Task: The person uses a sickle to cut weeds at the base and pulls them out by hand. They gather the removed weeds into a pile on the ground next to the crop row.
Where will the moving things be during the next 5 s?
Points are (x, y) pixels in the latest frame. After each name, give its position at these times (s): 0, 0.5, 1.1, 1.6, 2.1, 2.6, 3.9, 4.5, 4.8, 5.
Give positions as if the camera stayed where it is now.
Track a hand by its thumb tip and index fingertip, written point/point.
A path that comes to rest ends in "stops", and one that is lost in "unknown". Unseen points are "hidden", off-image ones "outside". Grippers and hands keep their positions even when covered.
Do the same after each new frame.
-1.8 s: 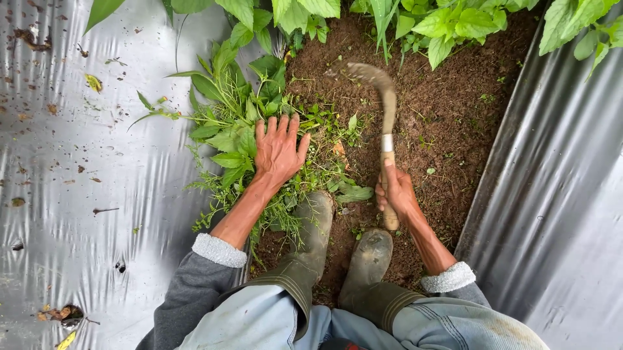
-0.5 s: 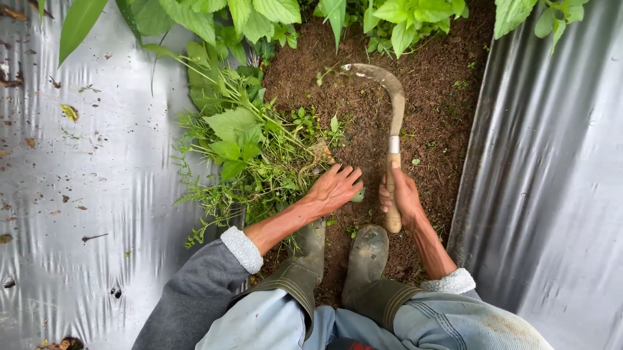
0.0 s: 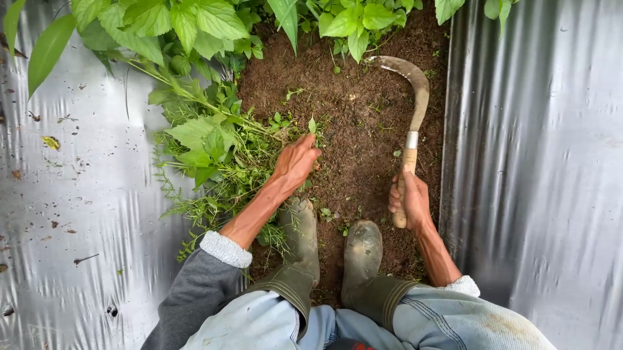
sickle with wooden handle: (413, 134) (412, 100) (419, 108) (399, 116) (414, 106) (391, 128) (386, 114) (407, 89) (411, 98) (398, 84)
long thin weed stem: hidden hidden hidden (386, 62) (371, 77) stops
left hand: (315, 158)/(317, 142) (298, 161)/(317, 142) (314, 157)/(317, 140) (314, 161)/(317, 141) (314, 163)/(315, 142) stops
right hand: (407, 169)/(395, 180) (398, 129)/(388, 143) (405, 135)/(389, 149) (389, 142)/(373, 159) (401, 135)/(384, 149) (385, 156)/(374, 175) (381, 141)/(369, 161) (396, 116)/(379, 133) (393, 126)/(378, 141) (388, 113)/(373, 130)

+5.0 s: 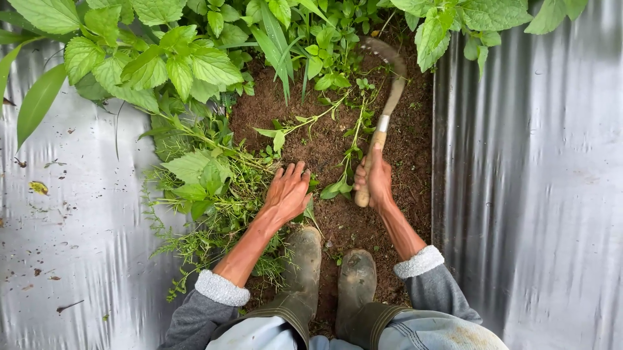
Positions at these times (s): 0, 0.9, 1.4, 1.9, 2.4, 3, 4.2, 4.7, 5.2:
sickle with wooden handle: (385, 120) (375, 123) (371, 132) (378, 125) (377, 128) (387, 127) (355, 182) (415, 123) (400, 134)
long thin weed stem: (354, 142) (354, 142) (354, 142) (354, 142) (354, 142) (354, 142) (354, 142) (354, 142) (304, 171)
left hand: (308, 198)/(306, 175) (306, 200)/(305, 176) (306, 201)/(306, 175) (306, 202)/(305, 176) (306, 201)/(306, 175) (307, 201)/(306, 176) (335, 181)/(365, 135) (319, 125)/(328, 119) (251, 137)/(255, 137)
right hand: (376, 147)/(362, 162) (372, 149)/(360, 168) (367, 157)/(356, 175) (376, 151)/(364, 169) (376, 154)/(364, 172) (382, 153)/(369, 172) (358, 206)/(354, 225) (403, 153)/(390, 166) (389, 160)/(375, 176)

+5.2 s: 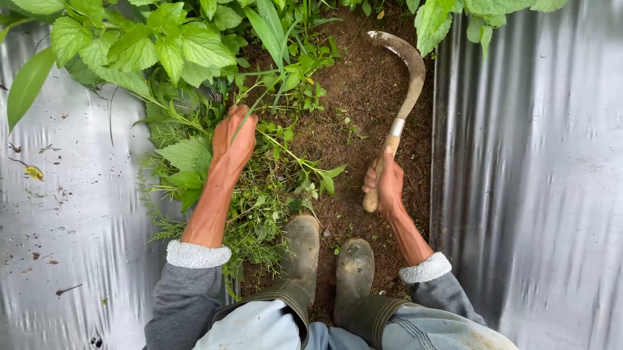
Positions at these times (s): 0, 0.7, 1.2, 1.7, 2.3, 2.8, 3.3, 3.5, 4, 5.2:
sickle with wooden handle: (399, 122) (365, 141) (398, 115) (355, 130) (390, 119) (381, 113) (371, 105) (377, 97) (363, 110) (370, 105)
long thin weed stem: (297, 158) (307, 180) stops
left hand: (247, 125)/(251, 125) (270, 155)/(278, 151) (262, 163)/(267, 153) (253, 148)/(257, 122) (306, 121)/(307, 109) (325, 150)/(333, 138) (281, 167)/(274, 148) (282, 175)/(286, 141) (286, 161)/(287, 158) (282, 167)/(286, 162)
right hand: (388, 149)/(373, 165) (361, 167)/(355, 186) (383, 142)/(369, 158) (352, 158)/(347, 176) (389, 151)/(379, 164) (376, 142)/(373, 152) (363, 125)/(357, 146) (365, 120)/(361, 139) (350, 137)/(354, 149) (349, 139)/(353, 143)

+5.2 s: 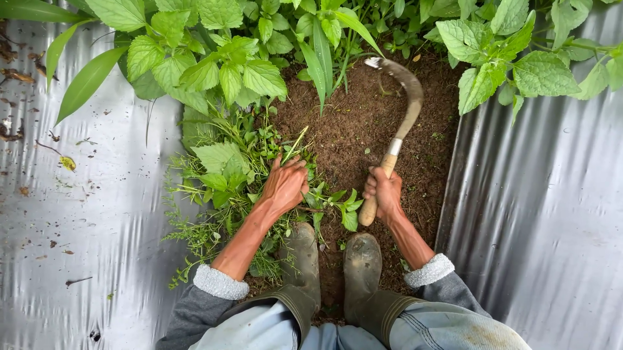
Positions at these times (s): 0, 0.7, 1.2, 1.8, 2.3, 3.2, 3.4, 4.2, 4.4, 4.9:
sickle with wooden handle: (396, 142) (395, 139) (378, 141) (369, 146) (408, 138) (396, 133) (384, 142) (382, 131) (377, 130) (372, 138)
right hand: (370, 169)/(374, 175) (367, 164)/(372, 170) (359, 173)/(364, 177) (356, 178)/(361, 182) (377, 163)/(379, 167) (369, 162)/(372, 165) (362, 172)/(366, 177) (364, 162)/(368, 165) (356, 162)/(359, 164) (351, 168)/(352, 171)

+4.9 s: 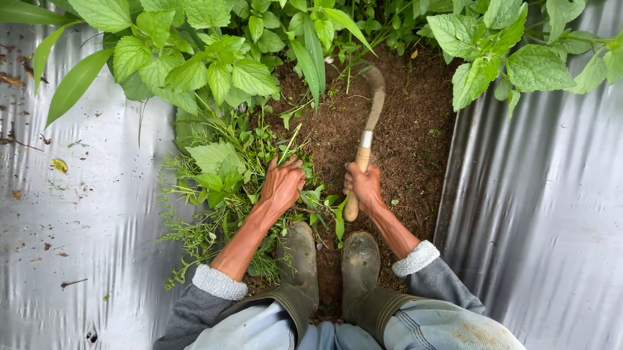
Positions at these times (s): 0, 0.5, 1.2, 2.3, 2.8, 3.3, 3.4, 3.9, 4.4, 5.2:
sickle with wooden handle: (367, 136) (374, 118) (381, 126) (347, 159) (356, 160) (347, 160) (342, 164) (344, 170) (416, 156) (446, 96)
left hand: (297, 183)/(302, 182) (292, 186)/(302, 186) (291, 185)/(302, 186) (291, 168)/(285, 141) (285, 178)/(277, 160) (287, 176)/(276, 163) (288, 181)/(276, 167) (286, 190)/(278, 173) (312, 188)/(297, 168) (407, 129)/(456, 98)
right hand: (347, 166)/(348, 169) (353, 148)/(355, 151) (355, 154)/(360, 157) (357, 173)/(353, 196) (361, 174)/(353, 197) (352, 172)/(349, 197) (349, 175)/(349, 201) (351, 183)/(353, 205) (407, 176)/(395, 191) (437, 85)/(437, 91)

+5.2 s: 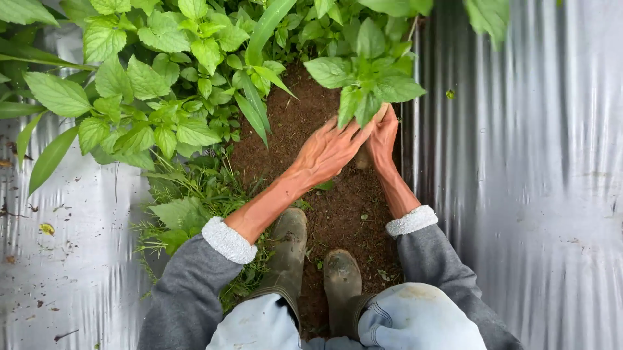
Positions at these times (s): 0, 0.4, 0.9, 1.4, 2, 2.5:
sickle with wooden handle: (378, 115) (365, 123) (374, 136) (385, 147) (395, 205) (321, 110)
bunch of broad-leaved weeds: (365, 76) (321, 63) (313, 85) (317, 114) (296, 119) (248, 137)
left hand: (346, 149)/(376, 119) (326, 65)/(337, 35) (326, 83)/(326, 79) (340, 115)/(342, 110) (303, 127)/(313, 113) (258, 121)/(270, 112)
right hand: (368, 107)/(370, 111) (356, 146)/(366, 157) (361, 157)/(366, 172) (370, 168)/(373, 183) (381, 228)/(384, 240) (312, 142)/(314, 152)

